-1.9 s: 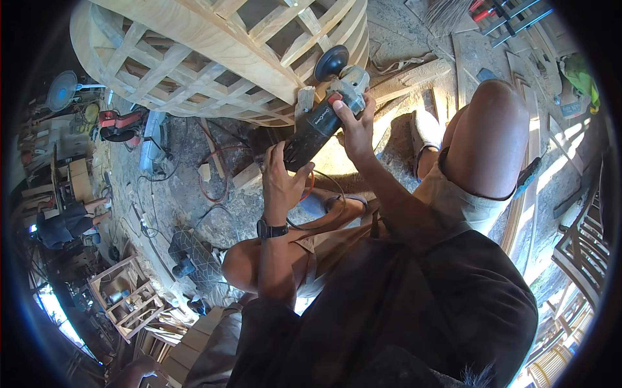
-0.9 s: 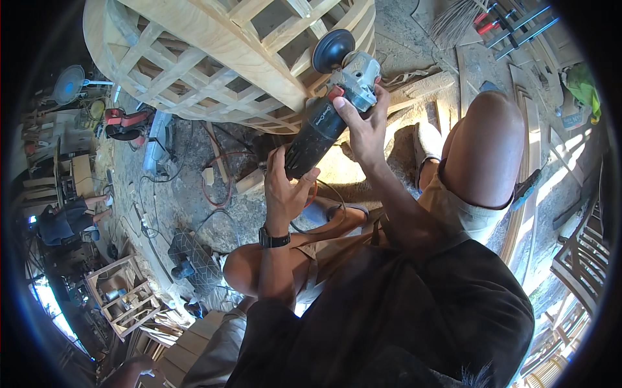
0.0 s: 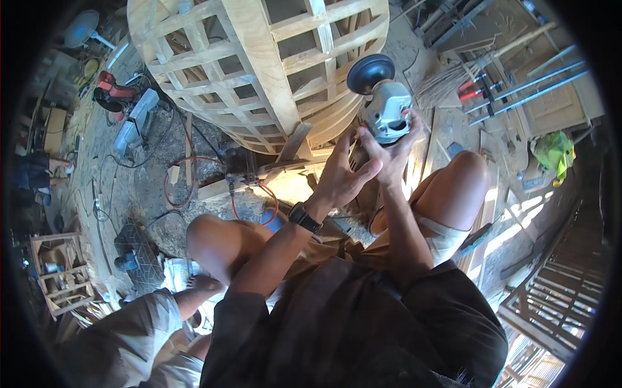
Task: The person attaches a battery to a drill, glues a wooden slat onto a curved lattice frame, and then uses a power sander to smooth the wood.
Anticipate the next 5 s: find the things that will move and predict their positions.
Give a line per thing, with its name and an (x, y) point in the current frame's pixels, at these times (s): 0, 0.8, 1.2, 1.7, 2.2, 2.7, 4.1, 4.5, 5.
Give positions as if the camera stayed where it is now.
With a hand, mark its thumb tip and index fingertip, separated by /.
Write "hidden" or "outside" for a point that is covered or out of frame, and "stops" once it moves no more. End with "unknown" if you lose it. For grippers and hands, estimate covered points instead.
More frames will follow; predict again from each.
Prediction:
angle grinder with black sanding disc: (386, 110) (345, 100) (347, 110) (342, 110) (343, 110) (342, 103) (343, 111) (343, 110) (341, 91)
left hand: (378, 164)/(360, 133) (358, 131)/(339, 126) (359, 141)/(342, 134) (356, 140)/(337, 130) (356, 140)/(341, 133) (355, 133)/(340, 126) (356, 142)/(337, 136) (355, 140)/(340, 133) (348, 128)/(333, 121)
right hand: (360, 131)/(405, 109) (321, 126)/(371, 95) (324, 135)/(370, 107) (319, 135)/(367, 105) (322, 134)/(368, 106) (318, 129)/(370, 99) (321, 135)/(365, 109) (321, 134)/(367, 107) (317, 121)/(367, 88)

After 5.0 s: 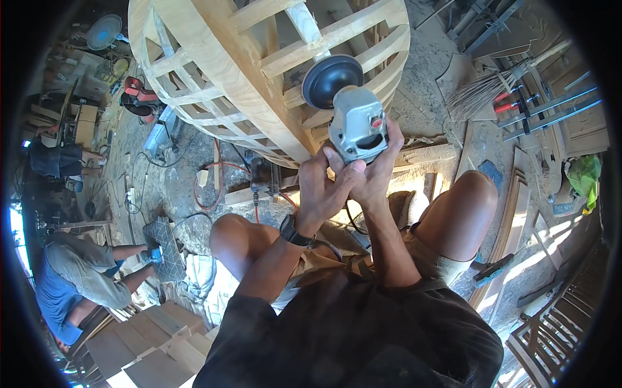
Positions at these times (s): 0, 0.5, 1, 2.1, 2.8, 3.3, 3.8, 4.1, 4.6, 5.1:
angle grinder with black sanding disc: (355, 119) (360, 115) (356, 94) (361, 112) (386, 127) (377, 124) (364, 126) (361, 128) (363, 129) (359, 108)
left hand: (359, 163)/(347, 150) (364, 158)/(348, 154) (359, 136)/(346, 143) (370, 152)/(359, 144) (390, 162)/(373, 150) (384, 161)/(367, 141) (373, 162)/(358, 135) (375, 166)/(354, 138) (372, 166)/(354, 141) (366, 151)/(352, 131)
right hand: (327, 154)/(383, 117) (328, 147)/(389, 113) (321, 129)/(391, 85) (329, 148)/(394, 105) (353, 154)/(408, 127) (342, 154)/(403, 123) (339, 158)/(397, 121) (335, 161)/(389, 123) (336, 161)/(389, 124) (328, 148)/(390, 105)

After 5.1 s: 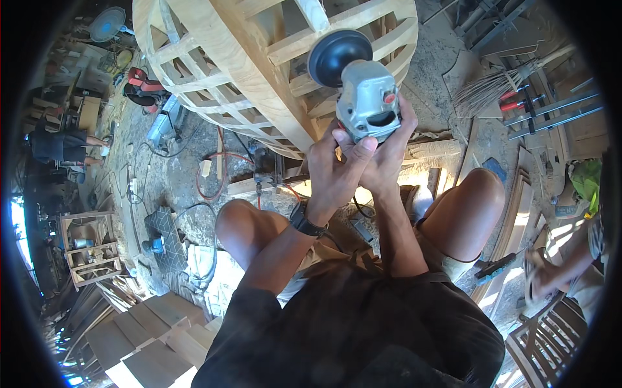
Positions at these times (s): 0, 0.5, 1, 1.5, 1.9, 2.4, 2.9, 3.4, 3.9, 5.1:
angle grinder with black sanding disc: (365, 99) (359, 106) (388, 126) (369, 133) (371, 134) (387, 132) (374, 139) (372, 135) (385, 139) (376, 120)
left hand: (372, 142)/(358, 122) (367, 146)/(355, 126) (392, 161)/(379, 140) (376, 163)/(361, 141) (377, 164)/(363, 141) (396, 167)/(381, 142) (380, 170)/(366, 150) (379, 166)/(366, 148) (391, 167)/(376, 148) (387, 154)/(374, 134)
right hand: (333, 138)/(397, 96) (331, 143)/(390, 102) (361, 148)/(414, 127) (345, 155)/(395, 131) (346, 157)/(395, 131) (367, 152)/(409, 132) (351, 162)/(394, 136) (351, 159)/(395, 134) (365, 160)/(405, 136) (352, 151)/(401, 116)

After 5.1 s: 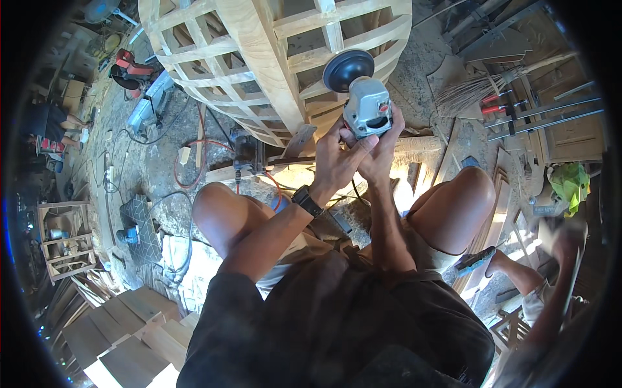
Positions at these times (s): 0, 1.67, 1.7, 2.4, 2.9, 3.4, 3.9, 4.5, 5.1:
angle grinder with black sanding disc: (365, 106) (358, 114) (359, 113) (367, 92) (362, 84) (361, 81) (360, 77) (356, 53) (352, 45)
left hand: (375, 138)/(362, 120) (369, 141)/(354, 123) (369, 141)/(354, 122) (376, 125)/(357, 104) (365, 121)/(356, 111) (365, 119)/(355, 107) (364, 113)/(349, 95) (355, 89)/(346, 88) (350, 76)/(342, 85)
right hand: (341, 133)/(390, 104) (335, 137)/(381, 109) (336, 136)/(382, 109) (338, 118)/(395, 88) (332, 116)/(391, 83) (330, 112)/(392, 81) (327, 108)/(390, 76) (319, 85)/(391, 49) (315, 75)/(390, 39)

